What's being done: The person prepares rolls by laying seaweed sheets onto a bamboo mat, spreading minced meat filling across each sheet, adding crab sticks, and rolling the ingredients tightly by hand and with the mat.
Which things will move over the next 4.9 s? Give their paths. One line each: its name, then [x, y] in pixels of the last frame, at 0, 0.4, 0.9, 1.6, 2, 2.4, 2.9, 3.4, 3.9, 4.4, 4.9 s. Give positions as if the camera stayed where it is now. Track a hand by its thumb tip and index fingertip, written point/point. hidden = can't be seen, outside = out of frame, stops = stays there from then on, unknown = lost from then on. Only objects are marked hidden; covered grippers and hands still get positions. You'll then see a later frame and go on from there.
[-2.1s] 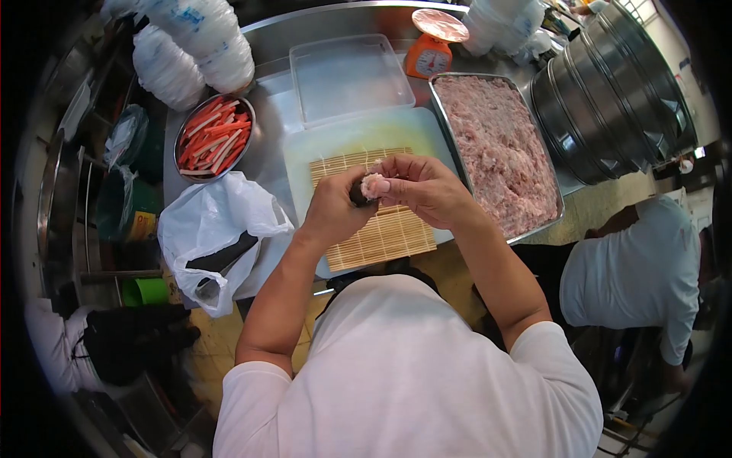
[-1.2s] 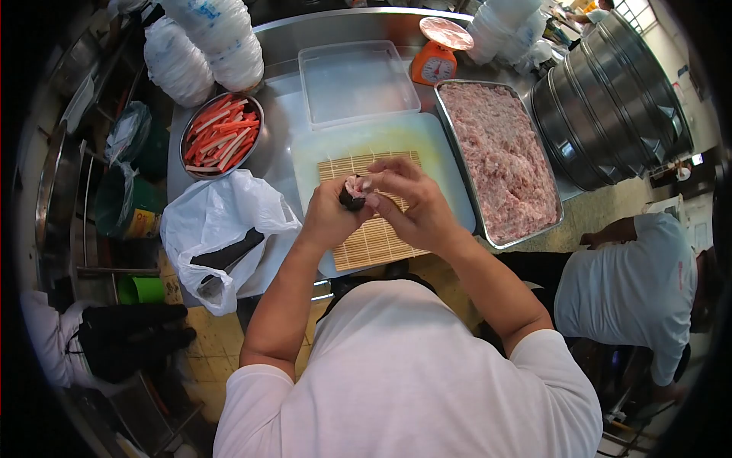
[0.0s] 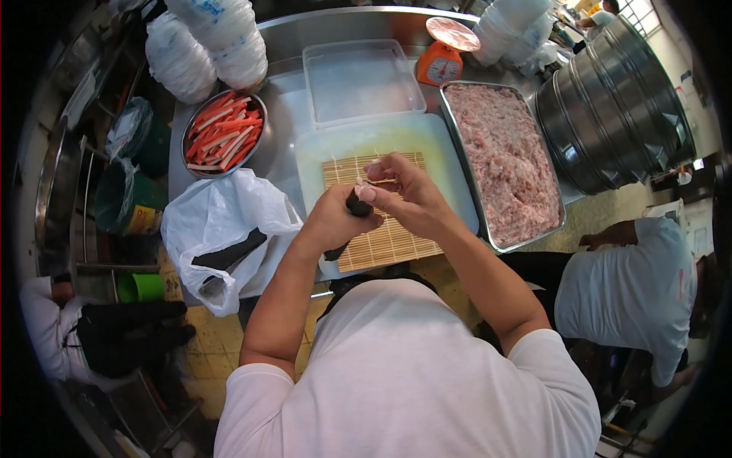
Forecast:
seaweed-wrapped meat roll: [352, 213] [357, 204] [346, 214] [347, 213] [345, 217] [385, 206] [338, 210] [330, 220] [327, 222] [342, 220] [375, 217]
left hand: [378, 221]/[375, 212] [372, 209]/[367, 197] [372, 214]/[367, 208] [368, 221]/[361, 208] [371, 222]/[363, 211] [399, 249]/[408, 213] [364, 201]/[358, 200] [353, 225]/[346, 197] [349, 225]/[342, 201] [356, 228]/[351, 210] [401, 219]/[389, 222]
right hand: [367, 190]/[369, 177] [368, 182]/[363, 170] [364, 206]/[357, 172] [372, 210]/[354, 176] [363, 221]/[353, 182] [399, 175]/[374, 185] [372, 202]/[369, 165] [331, 216]/[313, 208] [329, 222]/[315, 205] [355, 202]/[350, 199] [518, 142]/[506, 137]

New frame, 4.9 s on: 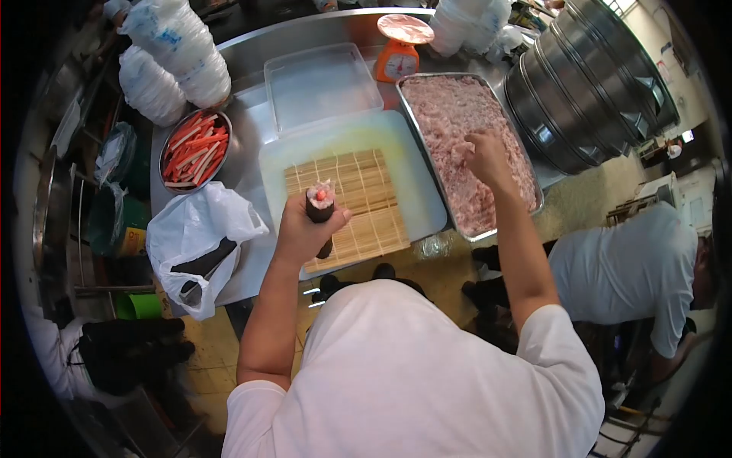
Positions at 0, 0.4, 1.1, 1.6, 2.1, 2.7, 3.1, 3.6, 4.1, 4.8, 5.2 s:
seaweed-wrapped meat roll: [321, 214] [356, 198] [323, 211] [312, 210] [309, 234] [312, 220] [321, 215] [321, 210] [315, 203] [312, 218] [334, 208]
left hand: [347, 214]/[335, 218] [379, 208]/[372, 201] [343, 217]/[335, 202] [336, 217]/[328, 206] [332, 240]/[327, 213] [338, 204]/[338, 198] [346, 202]/[340, 191] [344, 189]/[343, 177] [338, 196]/[325, 186] [319, 189]/[310, 196] [329, 210]/[331, 210]
right hand: [464, 123]/[453, 120] [372, 180]/[346, 180] [320, 204]/[305, 204] [315, 204]/[310, 180] [311, 233]/[298, 186] [311, 233]/[306, 175] [325, 238]/[321, 172] [328, 248]/[324, 180] [323, 248]/[312, 176] [332, 241]/[324, 196] [363, 210]/[350, 192]

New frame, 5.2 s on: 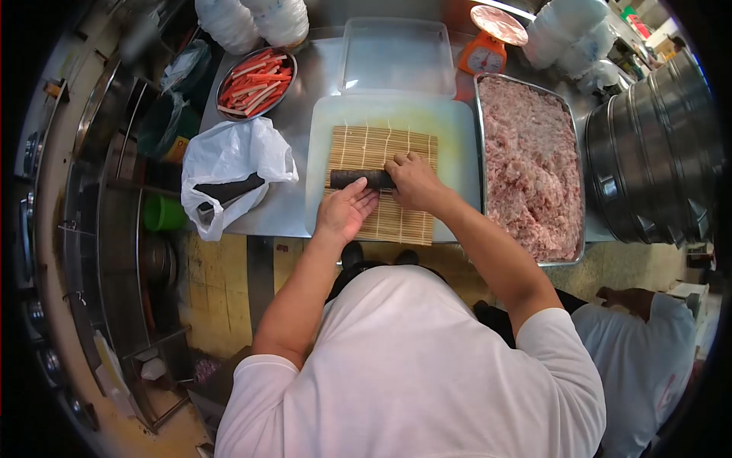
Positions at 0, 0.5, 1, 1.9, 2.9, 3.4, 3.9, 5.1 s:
seaweed-wrapped meat roll: [368, 180] [382, 186] [386, 177] [388, 80] [379, 86] stops
left hand: [362, 180]/[365, 180] [366, 201]/[364, 170] [375, 189]/[376, 156] [367, 83]/[373, 75] [343, 140]/[343, 128] [334, 221]/[325, 212] [288, 220]/[280, 209] [244, 175]/[229, 171]
right hand: [398, 192]/[391, 169] [412, 201]/[412, 175] [402, 189]/[404, 160] [411, 84]/[402, 79] [430, 132]/[426, 127] [425, 123]/[427, 120] [373, 134]/[374, 124] [233, 142]/[239, 154]

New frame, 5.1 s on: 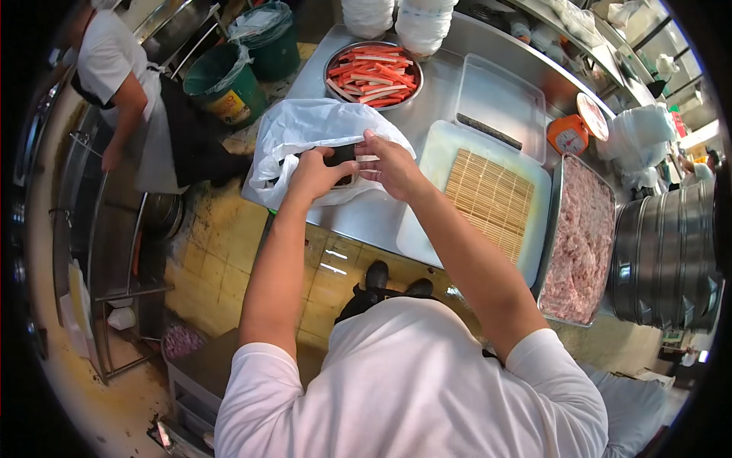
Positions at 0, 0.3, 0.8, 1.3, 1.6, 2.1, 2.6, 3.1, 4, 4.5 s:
dark seaweed sheet: [340, 158] [338, 167] [341, 166] [398, 165] [469, 193] [485, 222] stops
left hand: [353, 167]/[326, 154] [344, 166]/[336, 165] [342, 167]/[335, 168] [390, 173]/[389, 177] [441, 198]/[435, 194] [451, 230]/[441, 211] [483, 226]/[477, 214] [552, 254]/[545, 256] stops
right hand: [369, 130]/[357, 142] [368, 135]/[358, 145] [369, 141]/[358, 149] [406, 171]/[392, 176] [506, 218]/[497, 206] [513, 239]/[528, 227] [572, 243]/[571, 245] [558, 268]/[561, 271] [548, 281]/[550, 276] [556, 278]/[559, 276]

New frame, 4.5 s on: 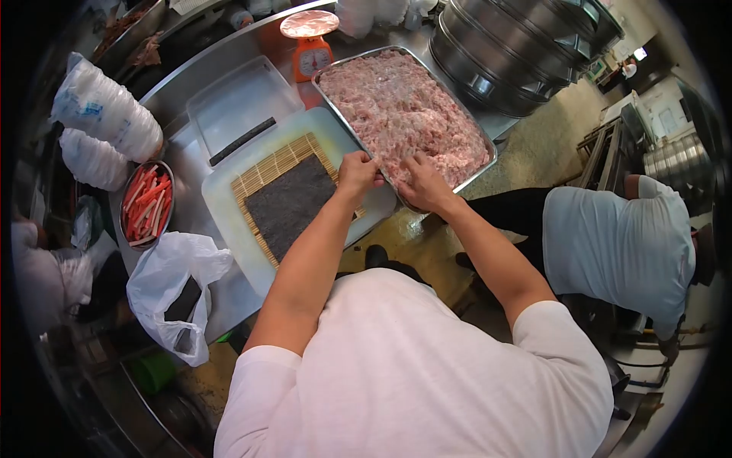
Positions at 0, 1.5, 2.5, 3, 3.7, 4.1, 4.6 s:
portion of minced meat: [407, 179] [346, 26] [310, 25] stops
left hand: [379, 157]/[375, 164] [361, 181]/[357, 185] unknown
right hand: [399, 175]/[403, 168] [336, 23]/[341, 18] [313, 18]/[315, 6] [319, 24]/[319, 15] [324, 18]/[324, 15] [328, 7]/[332, 7] outside

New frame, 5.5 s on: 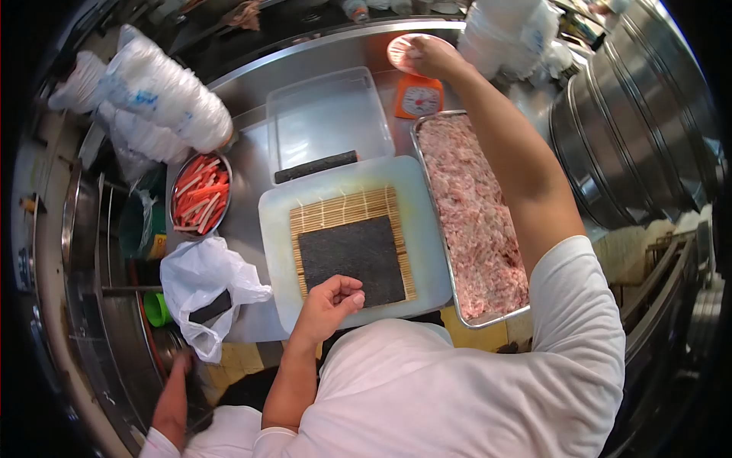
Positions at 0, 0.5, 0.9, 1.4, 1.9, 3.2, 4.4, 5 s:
portion of minced meat: [414, 55] [447, 39] [339, 232] [339, 280] [346, 286] stops
left hand: [361, 296]/[360, 286] [326, 285]/[326, 278] [289, 276]/[281, 258] [338, 286]/[333, 266] [348, 299]/[342, 269] [339, 303]/[333, 268] [327, 302]/[328, 266] [316, 284]/[316, 278]
right hand: [409, 59]/[412, 46] [445, 20]/[433, 16] [343, 242]/[336, 221] [351, 293]/[346, 263] [351, 288]/[344, 268] [365, 304]/[369, 267] [342, 319]/[342, 277] [329, 323]/[321, 287]

